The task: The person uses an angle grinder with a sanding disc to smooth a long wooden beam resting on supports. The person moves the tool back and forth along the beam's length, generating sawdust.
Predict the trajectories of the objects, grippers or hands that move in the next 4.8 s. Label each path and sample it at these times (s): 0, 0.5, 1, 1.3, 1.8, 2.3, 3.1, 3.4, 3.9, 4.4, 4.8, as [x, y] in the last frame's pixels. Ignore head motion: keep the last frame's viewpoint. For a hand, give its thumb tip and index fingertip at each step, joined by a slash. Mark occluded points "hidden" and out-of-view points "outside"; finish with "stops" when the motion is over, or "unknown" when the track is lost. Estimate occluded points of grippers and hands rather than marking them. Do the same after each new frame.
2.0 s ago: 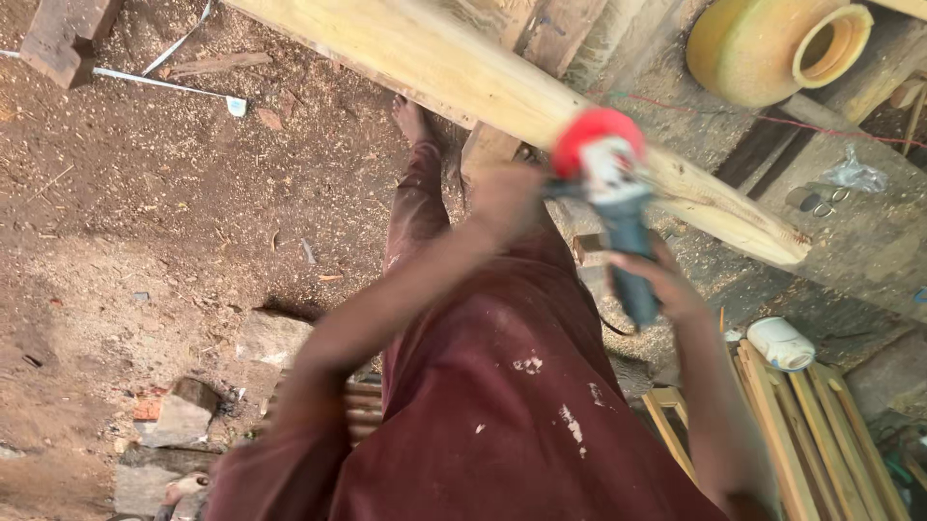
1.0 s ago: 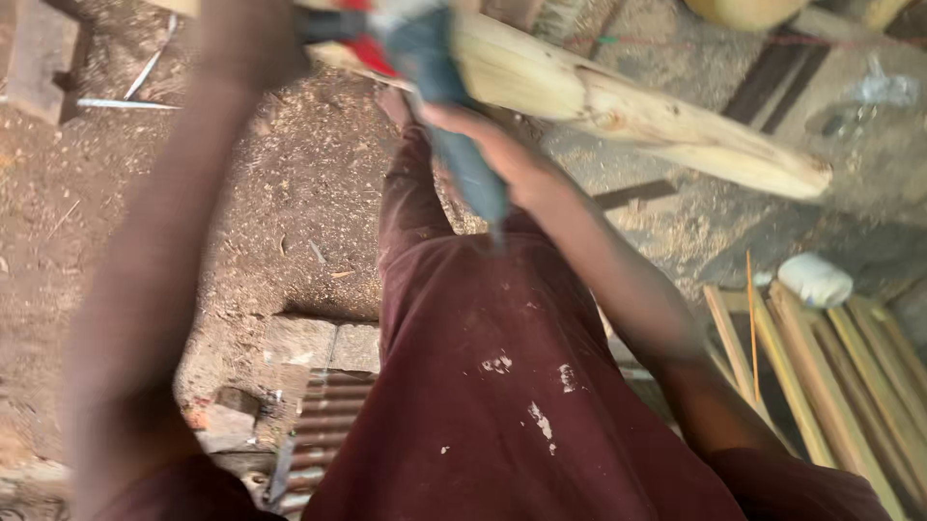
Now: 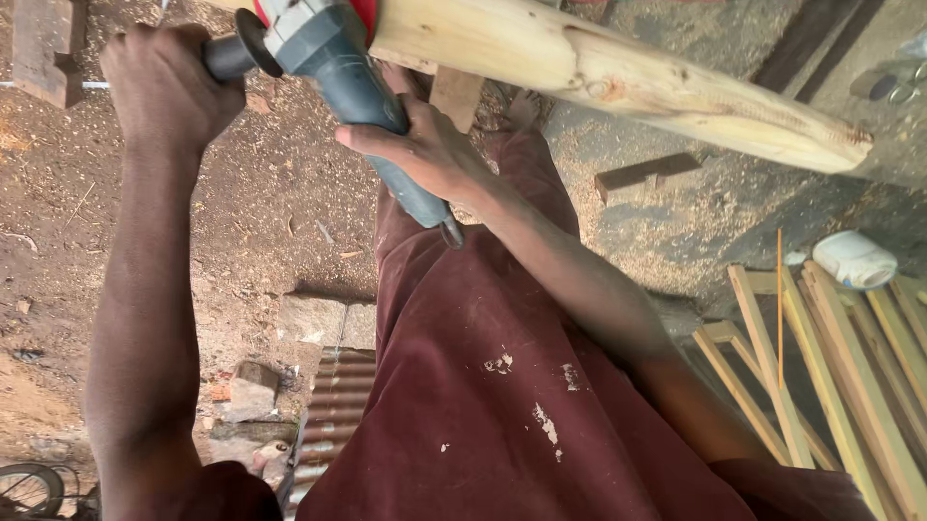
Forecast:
angle grinder with red sanding disc: [340, 72] [755, 181] [439, 87] [418, 81] [824, 221] [435, 100] [787, 210] [504, 94] [632, 95] [805, 210] [498, 68]
left hand: [213, 62]/[204, 73] [673, 135]/[674, 130] [298, 68]/[283, 79] [271, 67]/[249, 54] [743, 159]/[759, 144] [324, 75]/[319, 82] [712, 172]/[706, 154] [362, 65]/[354, 67] [481, 43]/[473, 34] [715, 131]/[716, 136] [391, 50]/[380, 38]
right hand: [352, 143]/[364, 92] [738, 229]/[726, 222] [462, 148]/[434, 146] [440, 140]/[428, 137] [812, 257]/[790, 252] [450, 177]/[448, 148] [777, 251]/[761, 239] [537, 168]/[510, 160] [680, 149]/[633, 149] [807, 247]/[779, 247] [554, 152]/[538, 147]

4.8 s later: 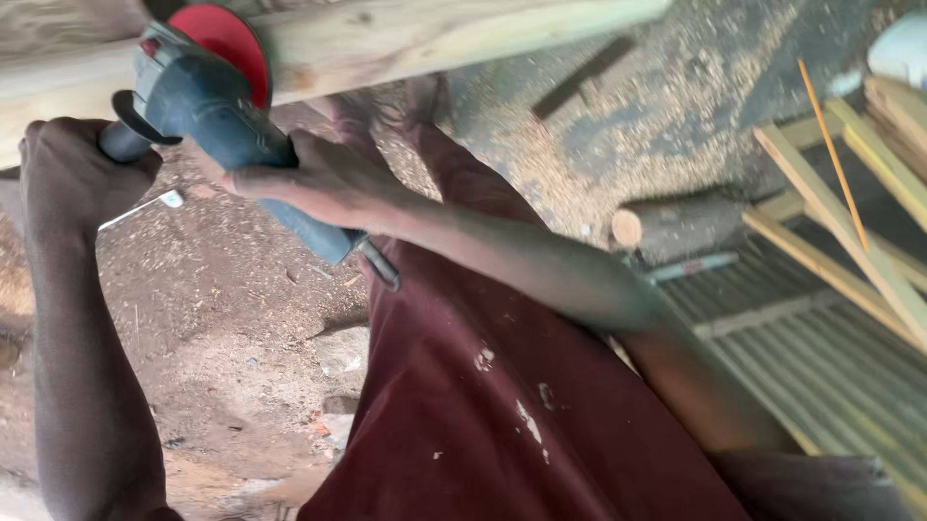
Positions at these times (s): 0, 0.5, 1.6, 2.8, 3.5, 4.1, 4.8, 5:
angle grinder with red sanding disc: [225, 123] [758, 72] [748, 92] [726, 89] [498, 85] [537, 110] [727, 81] [666, 89]
left hand: [151, 152]/[139, 147] [647, 44]/[635, 6] [635, 65]/[632, 51] [624, 66]/[622, 57] [384, 103]/[366, 102] [445, 121]/[444, 113] [628, 74]/[610, 57] [551, 80]/[550, 76]
right hand: [251, 191]/[286, 176] [765, 97]/[742, 96] [732, 143]/[731, 131] [716, 144]/[711, 126] [539, 141]/[519, 126] [556, 179]/[551, 138] [710, 138]/[702, 120] [655, 149]/[654, 123]

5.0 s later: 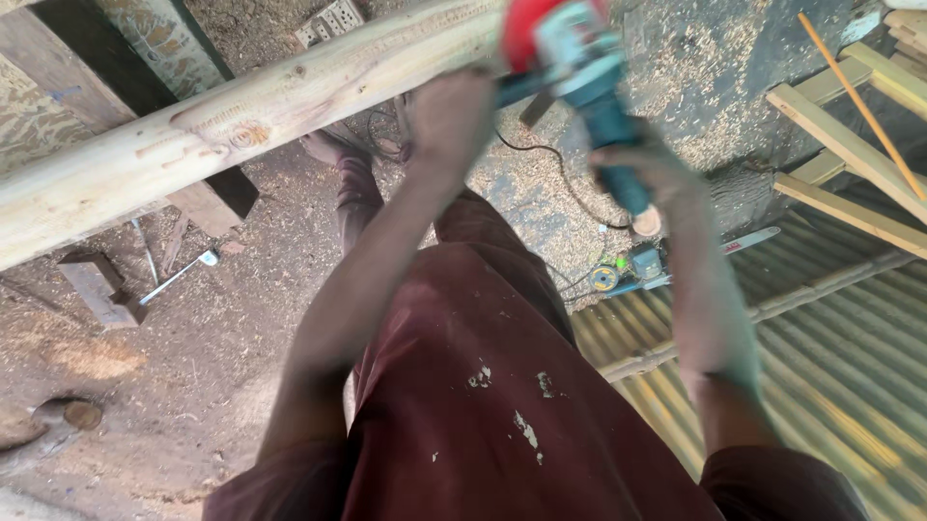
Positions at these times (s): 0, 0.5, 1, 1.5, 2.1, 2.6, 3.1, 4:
angle grinder with red sanding disc: [594, 94] [309, 191] [669, 86] [247, 221] [718, 71] [724, 135] [645, 166] [69, 265]
long pale wooden beam: [167, 152] [167, 152] [167, 152] [167, 152] [167, 152] [209, 130] [223, 112] [244, 86]
left hand: [473, 104]/[472, 100] [260, 210]/[246, 211] [553, 77]/[549, 70] [219, 236]/[210, 238] [544, 84]/[545, 73] [56, 212]/[82, 195] unknown
right hand: [590, 159]/[593, 128] [355, 245]/[357, 213] [661, 148]/[652, 133] [295, 271]/[306, 229] [706, 149]/[705, 131] [691, 197]/[685, 180] [617, 231]/[623, 204] [96, 316]/[115, 291]

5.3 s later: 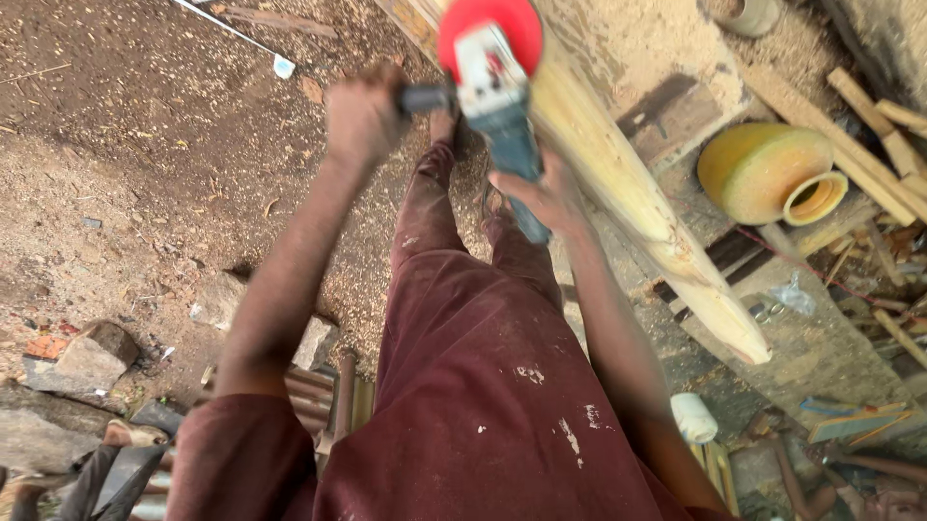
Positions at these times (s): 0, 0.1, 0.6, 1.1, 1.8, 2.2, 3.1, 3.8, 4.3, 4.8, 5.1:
angle grinder with red sanding disc: [501, 116] [489, 113] [676, 279] [535, 113] [651, 225] [593, 151] [528, 135] [714, 323] [575, 135] [545, 140] [577, 176]
left hand: [407, 96]/[395, 94] [402, 92]/[393, 91] [602, 237]/[602, 239] [416, 52]/[410, 38] [567, 168]/[580, 162] [489, 79]/[495, 67] [489, 107]/[489, 111] [676, 260]/[678, 261] [461, 84]/[457, 85] [431, 103]/[428, 100] [478, 149]/[472, 143]
right hand: [496, 183]/[508, 154] [497, 185]/[512, 152] [650, 311]/[643, 295] [560, 164]/[543, 152] [645, 271]/[631, 260] [608, 207]/[583, 197] [614, 142]/[546, 139] [699, 351]/[679, 343] [567, 190]/[556, 188] [532, 197]/[535, 178] [574, 244]/[574, 222]

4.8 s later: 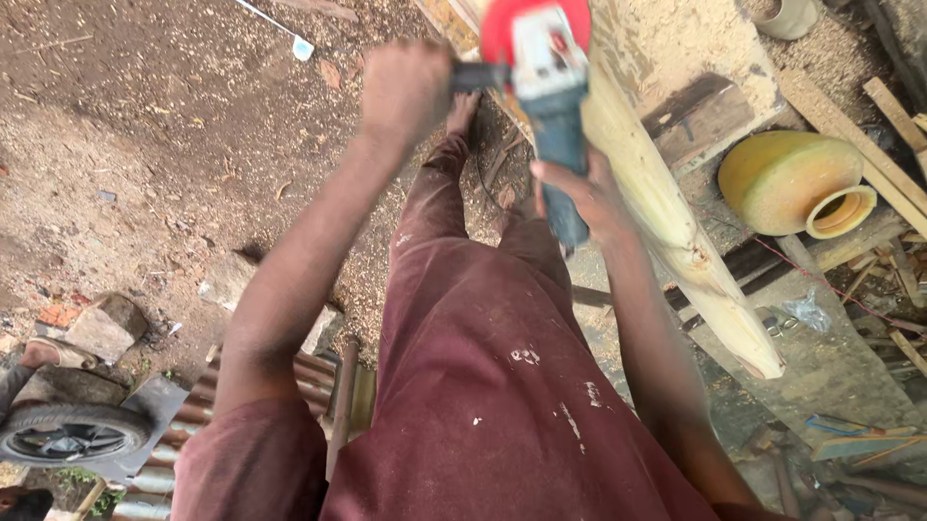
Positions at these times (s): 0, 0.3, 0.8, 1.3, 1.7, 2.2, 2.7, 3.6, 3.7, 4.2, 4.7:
angle grinder with red sanding disc: [553, 109] [586, 152] [650, 190] [676, 229] [707, 293] [623, 118] [742, 333] [753, 379] [753, 399] [548, 132] [748, 350]
left hand: [436, 67]/[433, 65] [484, 121]/[477, 114] [547, 160]/[545, 160] [572, 180]/[569, 174] [639, 241]/[639, 244] [518, 36]/[514, 24] [684, 274]/[691, 266] [704, 316]/[707, 310] [717, 339]/[723, 335] [445, 54]/[438, 55] [698, 290]/[699, 293]
right hand: [535, 165]/[541, 148] [578, 221]/[580, 200] [627, 242]/[623, 230] [664, 276]/[649, 261] [693, 323]/[675, 315] [652, 171]/[623, 165] [734, 358]/[706, 350] [736, 400]/[713, 390] [737, 413]/[716, 404] [589, 207]/[554, 190] [733, 381]/[709, 371]

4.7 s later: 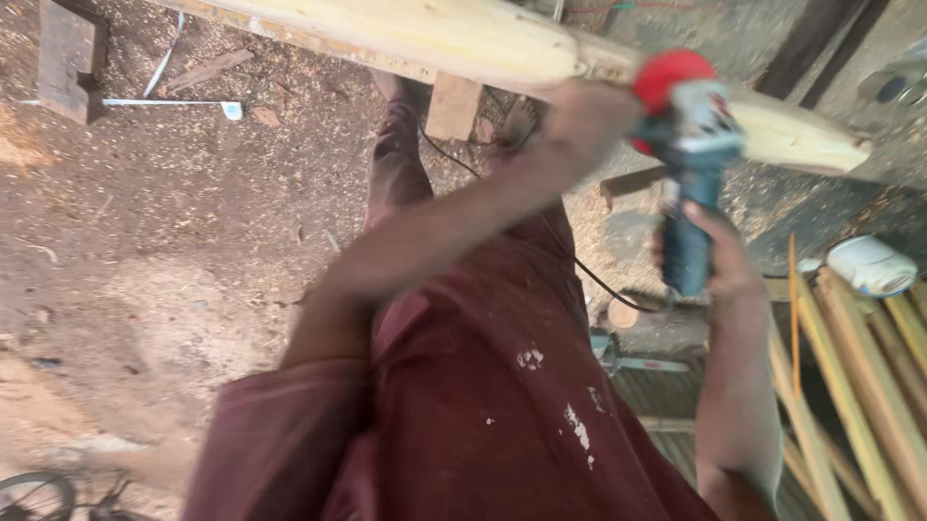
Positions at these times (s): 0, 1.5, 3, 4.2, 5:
angle grinder with red sanding disc: [698, 162] [540, 132] [714, 168] [789, 204] [752, 193]
left hand: [603, 125]/[608, 127] [442, 122]/[438, 119] [620, 122]/[620, 121] [698, 141]/[703, 137] [643, 137]/[648, 127]
right hand: [685, 212]/[668, 212] [525, 188]/[534, 173] [699, 206]/[684, 198] [774, 229]/[754, 226] [773, 238]/[745, 228]

